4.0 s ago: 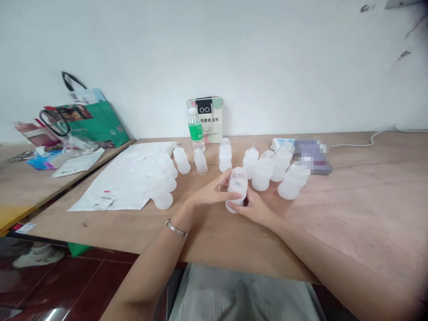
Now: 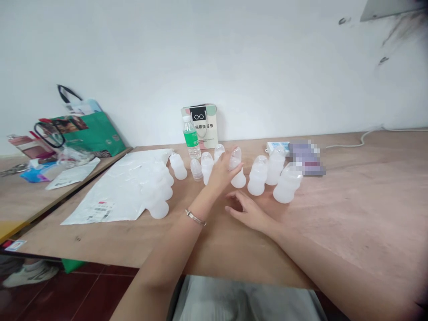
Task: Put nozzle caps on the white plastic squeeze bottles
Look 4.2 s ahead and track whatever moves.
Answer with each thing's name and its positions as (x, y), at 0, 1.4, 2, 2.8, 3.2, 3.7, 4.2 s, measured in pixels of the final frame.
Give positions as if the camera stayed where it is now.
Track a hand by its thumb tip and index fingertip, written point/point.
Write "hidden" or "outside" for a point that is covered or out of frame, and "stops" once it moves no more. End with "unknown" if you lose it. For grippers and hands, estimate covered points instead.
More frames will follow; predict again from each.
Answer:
white plastic squeeze bottle: (237, 171) (232, 202) (231, 200) (236, 182) (245, 170) stops
clear plastic cap: (235, 156) (229, 184) (230, 182) (237, 169) (245, 160) stops
clear plastic cap: (195, 165) (195, 165) (195, 165) (195, 165) (195, 165) (192, 161) (166, 139)
left hand: (242, 164)/(237, 147) (239, 208)/(231, 172) (238, 199)/(232, 173) (242, 185)/(234, 161) (252, 175)/(241, 155) (195, 158)/(191, 150) (176, 141)/(161, 128)
right hand: (227, 207)/(227, 199) (225, 213)/(227, 203) (224, 209)/(226, 199) (237, 201)/(244, 184) (239, 198)/(240, 187) (238, 201)/(235, 193) (237, 202)/(233, 195)

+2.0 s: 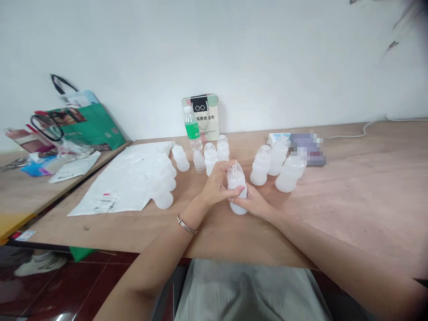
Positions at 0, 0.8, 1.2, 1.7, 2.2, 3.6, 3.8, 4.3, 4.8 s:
white plastic squeeze bottle: (237, 189) (241, 171) (250, 160) stops
white plastic squeeze bottle: (180, 158) (180, 158) (180, 158) (180, 158) (181, 154) (242, 187) (242, 188) stops
clear plastic cap: (235, 171) (241, 159) (249, 151) stops
clear plastic cap: (197, 157) (197, 157) (197, 157) (196, 152) (169, 129) (239, 171) (241, 173) (239, 174) (240, 181)
left hand: (243, 188)/(237, 163) (246, 175)/(238, 151) (255, 166)/(245, 146) (199, 149)/(194, 141) (180, 132)/(164, 119) (247, 185)/(244, 159) (235, 171)/(244, 161) (233, 175)/(239, 164) (246, 186)/(243, 166)
right hand: (228, 199)/(230, 189) (242, 190)/(249, 173) (244, 187)/(245, 176) (243, 190)/(240, 182) (241, 191)/(238, 184) (232, 196)/(237, 179) (232, 196)/(237, 178) (232, 198)/(234, 176) (234, 199)/(237, 176)

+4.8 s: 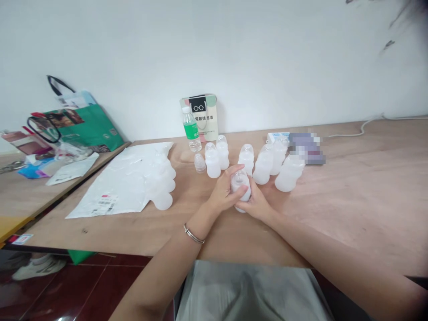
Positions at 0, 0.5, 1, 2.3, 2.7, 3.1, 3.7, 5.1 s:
white plastic squeeze bottle: (241, 191) (241, 179) (249, 174) stops
white plastic squeeze bottle: (166, 168) (166, 168) (166, 168) (166, 168) (165, 163) (164, 133) (229, 189) (226, 190)
clear plastic cap: (240, 181) (235, 169) (249, 160) stops
clear plastic cap: (199, 160) (199, 160) (199, 160) (149, 135) (158, 150) (151, 122) (227, 176) (226, 177)
left hand: (246, 186)/(242, 166) (247, 180)/(229, 154) (259, 179)/(243, 150) (151, 139)/(148, 129) (167, 159)/(162, 146) (162, 135)/(152, 112) (232, 192)/(240, 172) (227, 176)/(233, 169)
right hand: (234, 199)/(236, 175) (246, 188)/(259, 171) (253, 183)/(264, 172) (252, 184)/(256, 175) (253, 184)/(254, 175) (253, 185)/(255, 175) (235, 198)/(237, 186) (229, 200)/(232, 187)

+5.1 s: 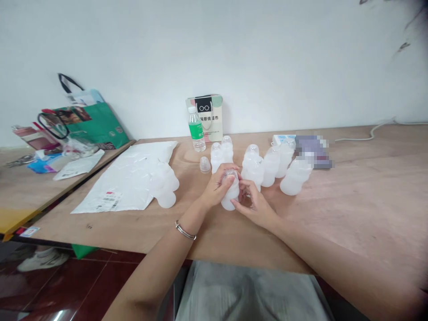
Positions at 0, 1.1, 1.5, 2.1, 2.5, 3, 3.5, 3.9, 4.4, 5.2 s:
white plastic squeeze bottle: (230, 191) (231, 182) (237, 179) (235, 174) stops
white plastic squeeze bottle: (163, 191) (163, 191) (163, 191) (163, 191) (163, 191) (163, 191) (164, 192) (189, 193) (230, 190) (225, 192)
clear plastic cap: (231, 177) (231, 169) (237, 167) stops
clear plastic cap: (205, 163) (205, 163) (205, 163) (205, 163) (205, 163) (197, 159) (152, 176) (184, 187) (231, 181) (225, 183)
left hand: (232, 177)/(237, 170) (238, 189)/(233, 178) (239, 188)/(235, 184) (224, 172)/(225, 168) (207, 168)/(202, 153) (204, 159)/(195, 149) (158, 174)/(150, 163) (195, 191)/(182, 174) (240, 195)/(238, 167) (236, 199)/(229, 174)
right hand: (233, 201)/(236, 189) (237, 199)/(237, 195) (238, 198)/(236, 197) (239, 199)/(238, 201) (237, 199)/(237, 203) (238, 200)/(238, 203) (237, 199)/(238, 203) (237, 200)/(238, 203) (236, 205)/(235, 198) (228, 213)/(232, 206)

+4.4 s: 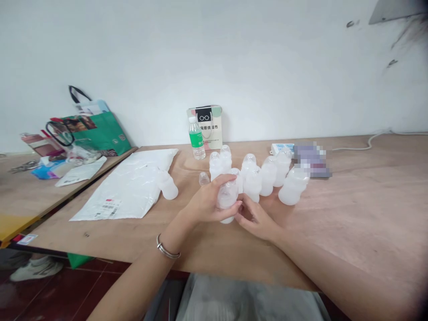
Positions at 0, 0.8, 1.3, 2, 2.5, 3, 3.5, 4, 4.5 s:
white plastic squeeze bottle: (227, 201) (222, 202) (222, 205) (204, 195) (212, 187) stops
white plastic squeeze bottle: (167, 185) (167, 185) (167, 185) (167, 185) (167, 185) (167, 185) (167, 185) (165, 180) (229, 185)
clear plastic cap: (227, 192) (221, 193) (222, 194) (204, 181) (211, 173) stops
clear plastic cap: (204, 178) (204, 178) (204, 178) (204, 178) (204, 178) (200, 172) (160, 173) (155, 172) (217, 167)
left hand: (237, 206)/(234, 178) (233, 210)/(225, 185) (233, 207)/(226, 187) (215, 190)/(207, 170) (197, 178)/(189, 163) (203, 173)/(196, 162) (170, 172)/(158, 160) (171, 173)/(149, 157) (236, 182)/(217, 151)
right hand: (233, 215)/(232, 208) (225, 223)/(230, 216) (226, 222)/(234, 217) (226, 221)/(224, 210) (227, 219)/(225, 216) (227, 220)/(226, 218) (228, 221)/(226, 219) (227, 220)/(226, 220) (239, 211)/(239, 193)

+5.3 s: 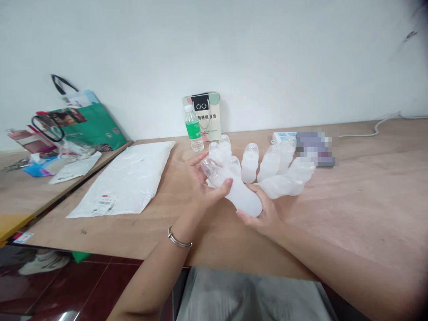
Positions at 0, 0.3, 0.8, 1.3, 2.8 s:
white plastic squeeze bottle: (237, 192) (239, 193) (239, 191) (237, 189) (246, 210)
clear plastic cap: (212, 169) (215, 172) (217, 171) (231, 172) (238, 194)
left hand: (235, 179)/(209, 154) (235, 185)/(213, 160) (230, 186)/(211, 160) (238, 192)/(229, 165) (251, 202)/(249, 181)
right hand: (236, 210)/(241, 189) (238, 212)/(240, 192) (239, 210)/(240, 191) (231, 210)/(229, 188) (243, 210)/(230, 198)

